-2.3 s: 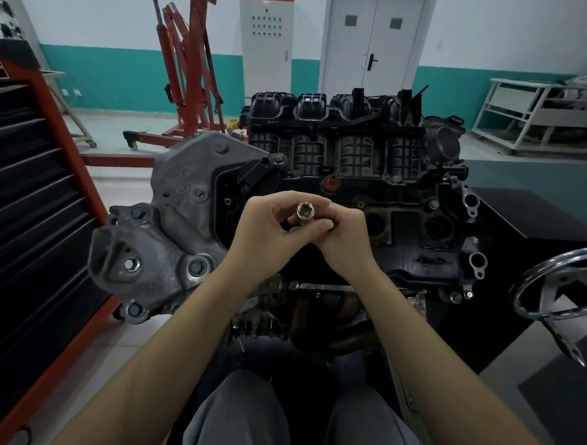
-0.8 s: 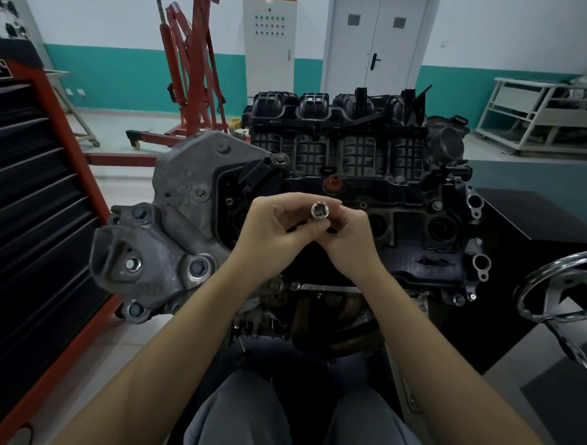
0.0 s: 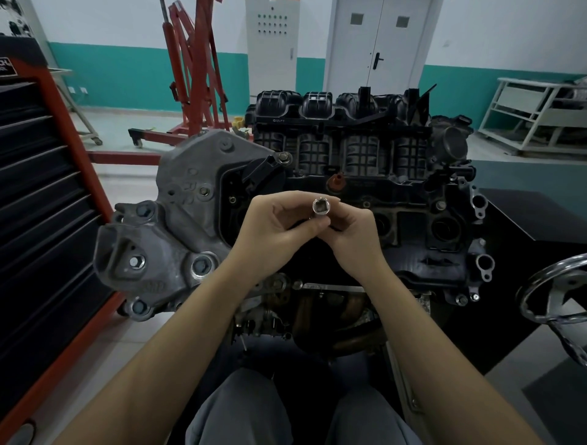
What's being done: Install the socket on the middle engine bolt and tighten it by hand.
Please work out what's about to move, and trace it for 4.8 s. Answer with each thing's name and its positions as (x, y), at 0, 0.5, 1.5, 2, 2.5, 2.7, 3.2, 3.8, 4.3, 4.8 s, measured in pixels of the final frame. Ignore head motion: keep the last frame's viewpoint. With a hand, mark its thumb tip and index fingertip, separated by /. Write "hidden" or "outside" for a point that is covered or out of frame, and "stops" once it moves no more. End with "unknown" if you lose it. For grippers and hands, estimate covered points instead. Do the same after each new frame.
chrome socket with extension bar: (321, 207) (321, 209) (310, 209) (311, 209) (322, 204) (321, 203) (310, 213) (315, 206) (313, 207) (324, 205)
right hand: (308, 223)/(305, 200) (304, 224)/(303, 211) (303, 223)/(299, 206) (300, 222)/(301, 209) (304, 221)/(304, 204) (307, 222)/(303, 200) (302, 225)/(302, 211) (304, 221)/(302, 203) (304, 222)/(303, 206) (308, 219)/(307, 208)

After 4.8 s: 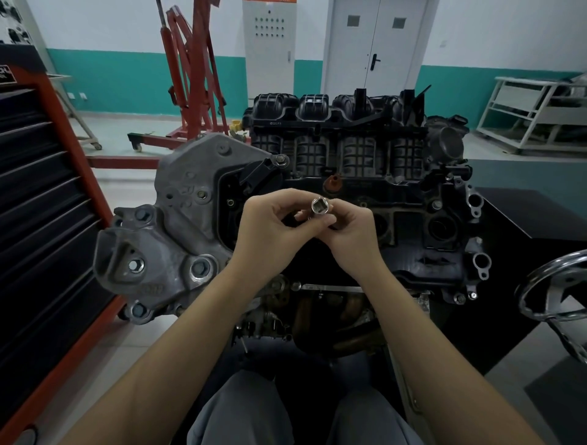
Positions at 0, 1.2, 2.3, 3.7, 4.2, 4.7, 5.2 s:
left hand: (330, 221)/(330, 202) (331, 220)/(333, 201) (326, 219)/(331, 196) (324, 216)/(329, 191) (327, 219)/(335, 191) (327, 221)/(330, 196) (329, 215)/(329, 196)

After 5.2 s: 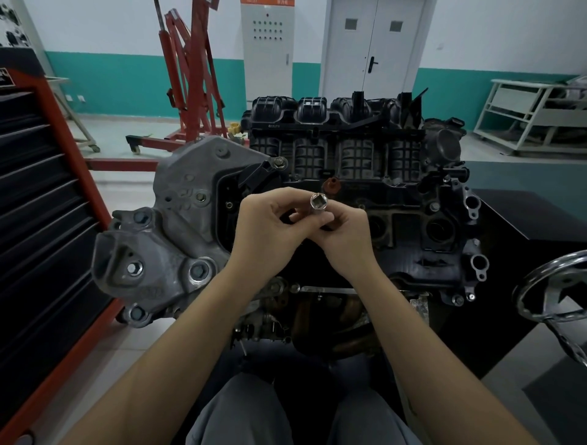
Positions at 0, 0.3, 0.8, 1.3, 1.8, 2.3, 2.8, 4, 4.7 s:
chrome socket with extension bar: (318, 202) (323, 203) (323, 203) (318, 203) (325, 208) (322, 209) (314, 206) (315, 206) (324, 213)
left hand: (327, 217)/(328, 198) (326, 221)/(335, 193) (334, 218)/(336, 197) (328, 216)/(336, 191) (327, 223)/(339, 194) (327, 226)/(337, 195) (328, 222)/(330, 195) (325, 221)/(332, 193) (331, 224)/(332, 207)

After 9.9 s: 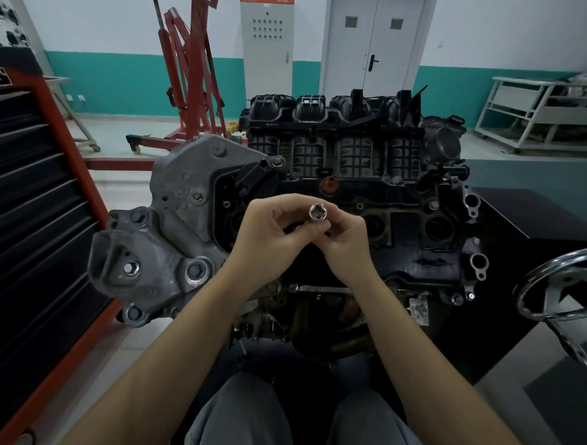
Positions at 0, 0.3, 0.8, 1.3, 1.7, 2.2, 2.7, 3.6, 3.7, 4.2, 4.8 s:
left hand: (323, 225)/(333, 206) (326, 222)/(330, 210) (326, 226)/(338, 205) (323, 225)/(332, 202) (329, 227)/(339, 200) (335, 229)/(337, 203) (332, 225)/(331, 206) stops

